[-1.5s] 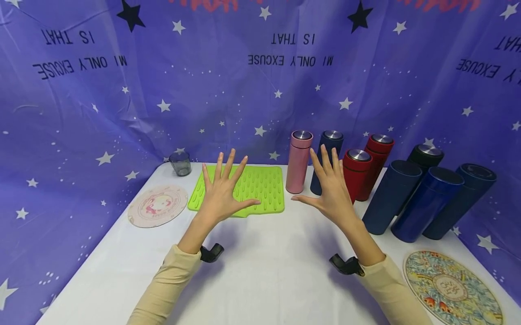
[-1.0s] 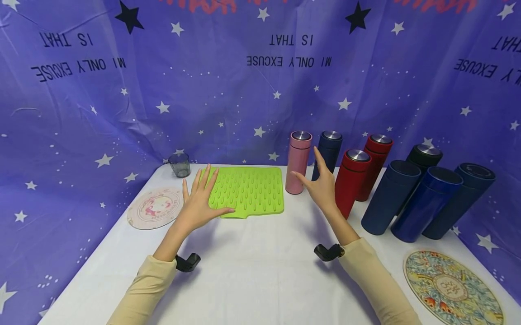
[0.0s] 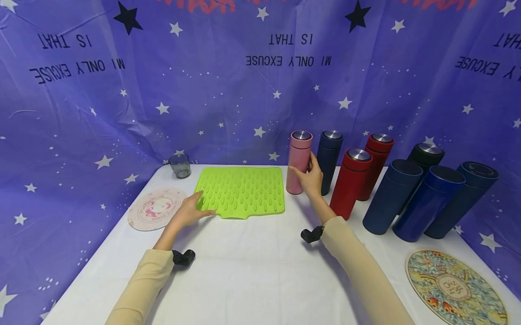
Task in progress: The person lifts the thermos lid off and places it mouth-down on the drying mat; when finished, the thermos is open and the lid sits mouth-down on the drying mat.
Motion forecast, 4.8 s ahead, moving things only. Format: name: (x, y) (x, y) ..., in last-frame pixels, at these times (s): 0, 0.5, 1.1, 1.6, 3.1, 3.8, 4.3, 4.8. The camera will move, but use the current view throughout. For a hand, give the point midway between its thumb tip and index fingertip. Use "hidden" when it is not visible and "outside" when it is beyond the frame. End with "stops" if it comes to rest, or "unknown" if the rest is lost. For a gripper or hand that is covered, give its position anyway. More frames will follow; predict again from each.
pink thermos body: (297, 168) (298, 168) (299, 173) (296, 191) (297, 205) (296, 195) (296, 201) (296, 195)
pink thermos lid: (301, 138) (301, 139) (302, 140) (288, 152) (255, 191) (252, 182) (254, 192) (252, 185)
left hand: (205, 201) (207, 202) (210, 197) (237, 166) (255, 194) (255, 184) (256, 196) (255, 185)
right hand: (299, 158) (300, 158) (302, 162) (297, 179) (284, 203) (280, 196) (282, 203) (281, 197)

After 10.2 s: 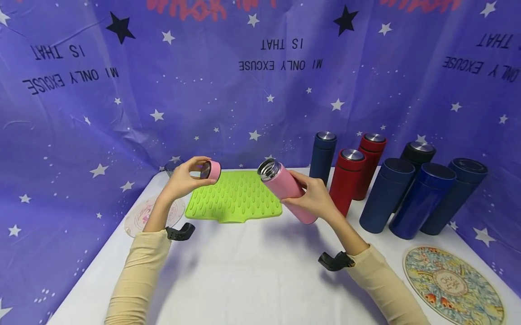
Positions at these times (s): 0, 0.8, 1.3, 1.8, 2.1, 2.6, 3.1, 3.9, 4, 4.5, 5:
pink thermos body: (288, 190) (294, 163) (290, 159) (292, 159) stops
pink thermos lid: (211, 171) (208, 174) (208, 179) stops
left hand: (211, 171) (206, 173) (205, 176) (204, 177) (202, 173) (210, 182) (209, 198) (208, 207) stops
right hand: (282, 187) (284, 162) (285, 157) (287, 157) (288, 158) (290, 158) (293, 157) (308, 152) (310, 151) (320, 155) (324, 154)

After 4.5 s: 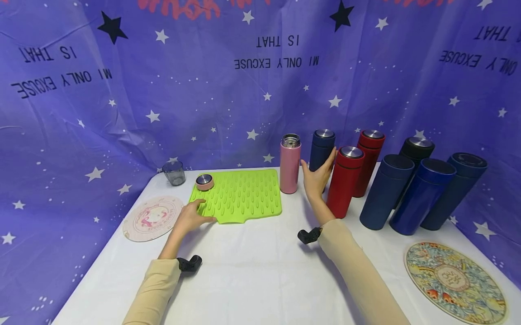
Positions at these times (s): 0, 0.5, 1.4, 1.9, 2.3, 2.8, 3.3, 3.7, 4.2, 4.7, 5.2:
navy thermos body: (319, 162) (320, 163) (312, 164) (302, 177) (293, 193) (296, 205) (303, 203) (308, 209) (303, 207) (299, 203) (299, 200)
navy thermos lid: (323, 137) (324, 137) (315, 135) (304, 138) (278, 162) (261, 193) (265, 195) (269, 198) (265, 199) (263, 192) (263, 187)
left hand: (207, 210) (207, 210) (207, 210) (218, 185) (250, 171) (266, 194) (270, 198) (272, 201) (269, 201) (269, 192) (268, 188)
right hand: (318, 153) (322, 152) (315, 151) (305, 158) (289, 181) (280, 202) (290, 203) (293, 205) (289, 207) (287, 202) (289, 198)

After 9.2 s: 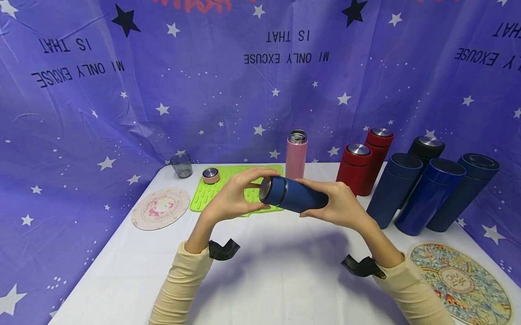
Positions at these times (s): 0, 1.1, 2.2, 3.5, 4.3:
navy thermos body: (309, 200) (309, 197) (308, 186) (295, 176) (299, 174)
navy thermos lid: (273, 190) (271, 189) (240, 175) (231, 170) (233, 174)
left hand: (272, 192) (273, 191) (241, 175) (230, 169) (232, 171)
right hand: (298, 200) (297, 198) (304, 179) (297, 166) (300, 164)

